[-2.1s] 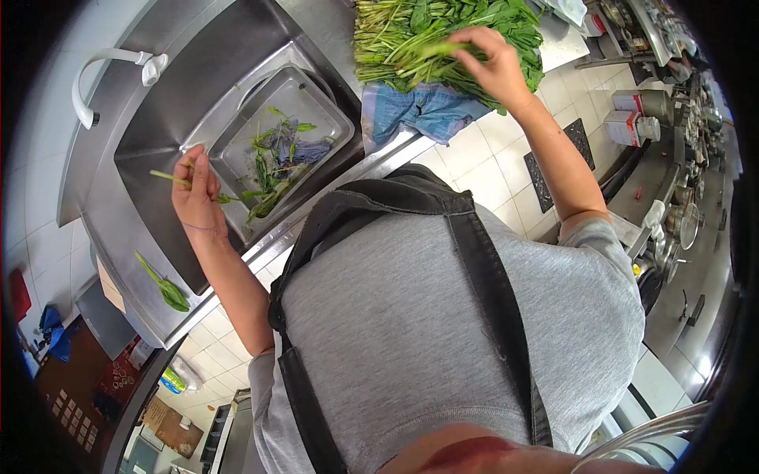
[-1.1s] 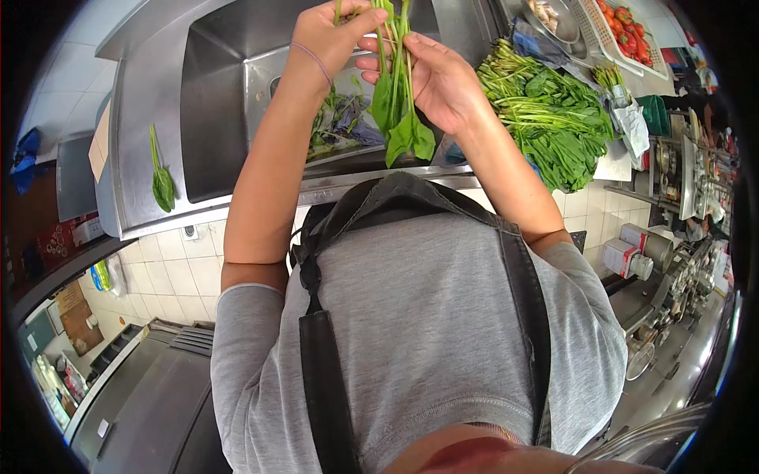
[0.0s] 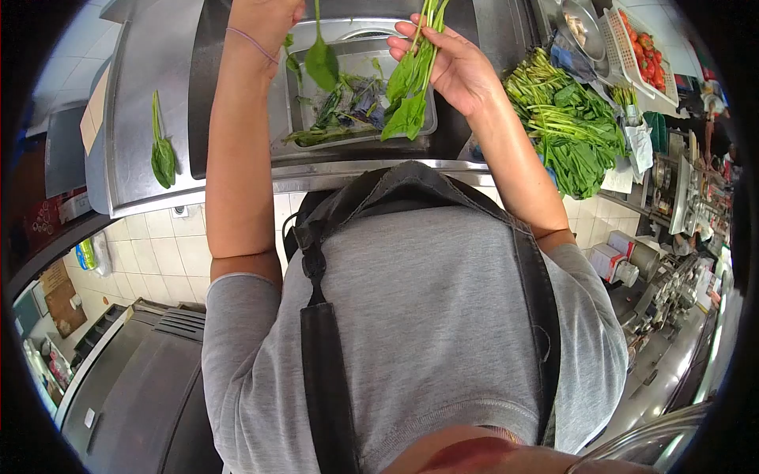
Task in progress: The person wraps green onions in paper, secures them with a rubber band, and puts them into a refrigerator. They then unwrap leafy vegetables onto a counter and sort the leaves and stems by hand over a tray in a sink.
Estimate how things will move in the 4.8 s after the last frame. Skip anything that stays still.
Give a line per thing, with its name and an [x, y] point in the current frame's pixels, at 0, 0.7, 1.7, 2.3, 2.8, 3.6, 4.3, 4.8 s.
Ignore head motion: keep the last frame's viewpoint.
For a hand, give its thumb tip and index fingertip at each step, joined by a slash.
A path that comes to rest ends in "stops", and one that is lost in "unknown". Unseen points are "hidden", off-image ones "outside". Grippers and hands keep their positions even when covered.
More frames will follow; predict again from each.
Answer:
small bunch of leafy greens: [412, 73] [399, 65] [369, 78] [340, 89] [320, 88] [337, 93] [328, 96] [315, 106]
left hand: outside outside outside [402, 32]/[389, 32] [356, 17]/[350, 22] [409, 15]/[404, 15] [377, 5]/[376, 11] [377, 24]/[374, 29]
right hand: [428, 26]/[410, 18] [429, 28]/[397, 22] [470, 20]/[446, 9] [446, 16]/[418, 11] [440, 27]/[403, 26] [405, 37]/[379, 44] [432, 23]/[420, 16] [390, 27]/[386, 17]

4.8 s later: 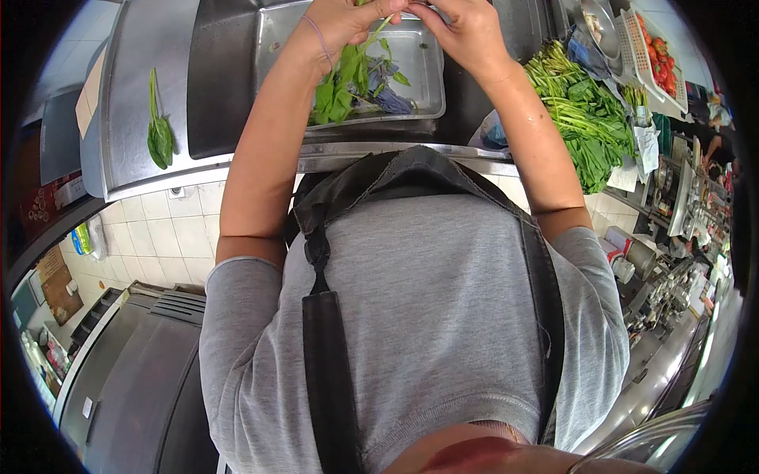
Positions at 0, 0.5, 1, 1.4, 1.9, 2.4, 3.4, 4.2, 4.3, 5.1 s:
small bunch of leafy greens: [340, 81] [312, 71] [105, 174] [150, 134] stops
large bunch of leafy greens: hidden hidden hidden hidden [582, 124] [584, 122] [608, 106] [667, 161] [669, 167] [518, 72]
single thin leafy stem: hidden hidden hidden hidden hidden [477, 38] [402, 54] [396, 50] [388, 50] outside
left hand: [401, 1]/[396, 6] [369, 17]/[365, 24] [83, 110]/[89, 113] [144, 98]/[134, 100] [393, 36]/[397, 25] [499, 48]/[502, 57] [410, 35]/[417, 39] [406, 32]/[412, 36] [395, 32]/[402, 34] [527, 7]/[517, 4]
right hand: [414, 5]/outside outside [385, 62]/[369, 49] [461, 75]/[457, 59] [556, 125]/[559, 127] [571, 122]/[573, 116] [614, 117]/[620, 111] unknown

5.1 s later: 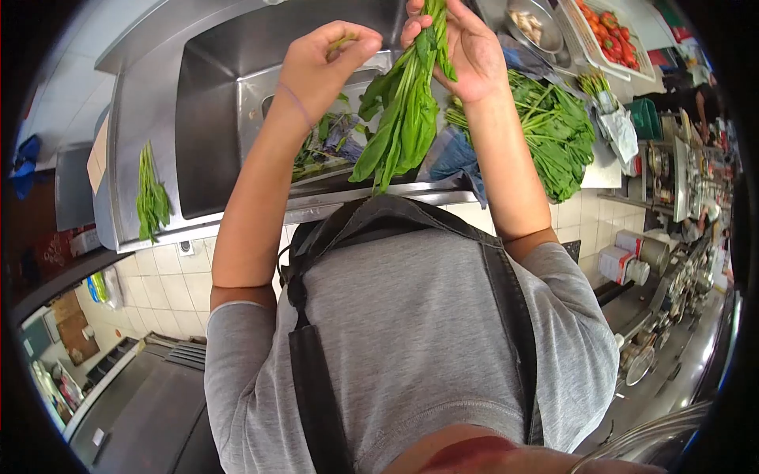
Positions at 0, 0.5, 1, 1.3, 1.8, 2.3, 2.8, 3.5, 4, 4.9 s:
large bunch of leafy greens: [409, 101] [364, 115] [388, 99] [404, 92] [314, 120] [346, 77] [283, 76] [312, 76] [319, 95] [326, 108]
single thin leafy stem: [339, 45] [282, 93] [245, 134] [224, 130] [231, 111] [217, 138] [208, 141] [124, 218] [138, 213] hidden
broad green leaf: hidden [310, 96] [266, 107] [232, 104] [242, 82] [283, 64] [249, 112] [263, 111] [264, 125] [247, 120]
left hand: [375, 40]/[377, 39] [344, 109]/[353, 89] [263, 111]/[270, 118] [234, 107]/[243, 112] [243, 78]/[251, 84] [228, 103]/[248, 101] [226, 102]/[246, 109] [117, 189]/[131, 187] [126, 172]/[131, 178] [257, 104]/[264, 93]
right hand: outside outside outside [444, 2]/outside [286, 66]/[281, 70] [325, 24]/[333, 17] [260, 85]/[258, 76] [279, 71]/[282, 69] [292, 79]/[288, 74] [301, 89]/[295, 69]

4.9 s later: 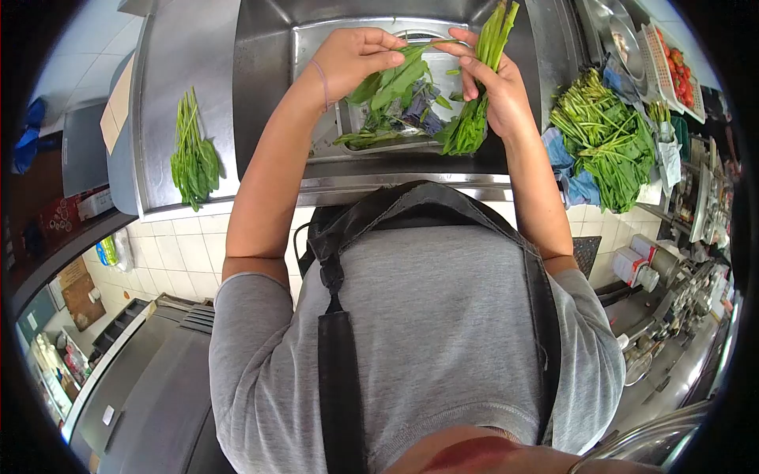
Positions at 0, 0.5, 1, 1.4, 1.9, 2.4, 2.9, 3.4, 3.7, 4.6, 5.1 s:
large bunch of leafy greens: [478, 89] [487, 98] [479, 94] [463, 79] [431, 80] [412, 86] [415, 83] [413, 79] [411, 78] [374, 73] [414, 77]
broad green leaf: [397, 78] [378, 99] stops
sprig of narrow-leaved greens: hidden hidden hidden [496, 93] [494, 99] [484, 96] [473, 95] [467, 99] [465, 100] [458, 98] [437, 87]
left hand: [402, 60]/[404, 49] [438, 56]/[440, 41] [478, 36]/[468, 30] [459, 26]/[457, 25] outside/[440, 5] [446, 15]/[448, 18] [473, 28]/[461, 22] [463, 11]/[457, 16] [462, 13]/[456, 20] [402, 64]/[412, 30] [472, 73]/[459, 50]
right hand: [464, 61]/[452, 35] [497, 58]/[477, 43] [477, 54]/[463, 42] [498, 53]/[475, 47] [507, 53]/[482, 47] [506, 51]/[467, 46] [469, 60]/[447, 61] [461, 72]/[440, 69] [461, 69]/[442, 63] [512, 50]/[489, 43] [483, 55]/[471, 46]

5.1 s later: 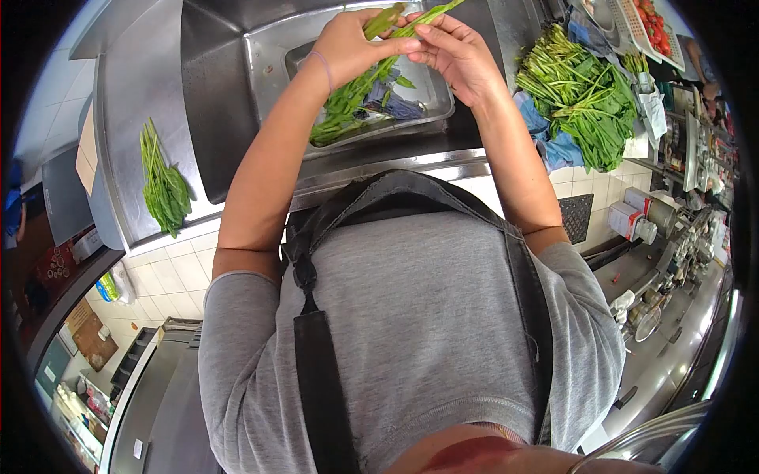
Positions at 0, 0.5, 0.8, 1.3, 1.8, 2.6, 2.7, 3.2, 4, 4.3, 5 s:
large bunch of leafy greens: [353, 65] [346, 64] [343, 64] [343, 65] [323, 78] [108, 171] [85, 214] [116, 176] [360, 80] [353, 69] [280, 84]
sprig of narrow-leaved greens: [379, 71] [364, 67] [358, 72] [359, 70] [348, 81] [147, 162] [122, 218] [155, 213] [168, 202] stops
left hand: [414, 49]/[398, 27] [398, 44]/[376, 28] [396, 45]/[374, 33] [399, 44]/[379, 39] [379, 49]/[367, 51] [98, 108]/[112, 99] [84, 163]/[93, 162] [105, 109]/[125, 106] outside/[405, 15] [378, 13]/[401, 14] [258, 37]/[285, 27]
right hand: [422, 27]/[408, 20] [457, 19]/[450, 3] [449, 24]/[453, 18] [449, 15]/[445, 17] [452, 31]/[455, 2] [442, 68]/[435, 51] [457, 69]/[451, 55] [441, 66]/[433, 47] [377, 15]/[375, 2] [395, 3]/outside [379, 73]/[373, 45]

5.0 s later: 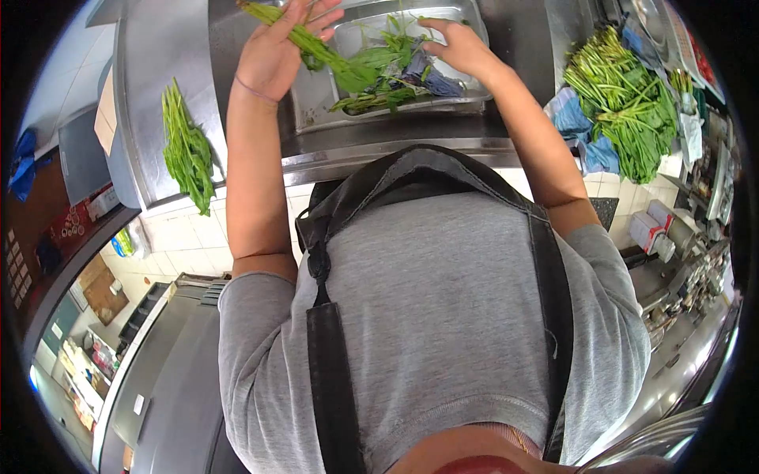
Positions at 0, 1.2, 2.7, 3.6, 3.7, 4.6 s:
large bunch of leafy greens: [318, 50] [384, 37] [470, 66] [484, 81] [490, 81] [489, 73]
left hand: outside [376, 25]/[376, 14] outside outside outside outside
right hand: [423, 47]/[419, 17] [387, 49]/[387, 33] [466, 1]/[439, 4] [464, 15]/[450, 16] [464, 15]/[452, 15] [470, 5]/[448, 10]

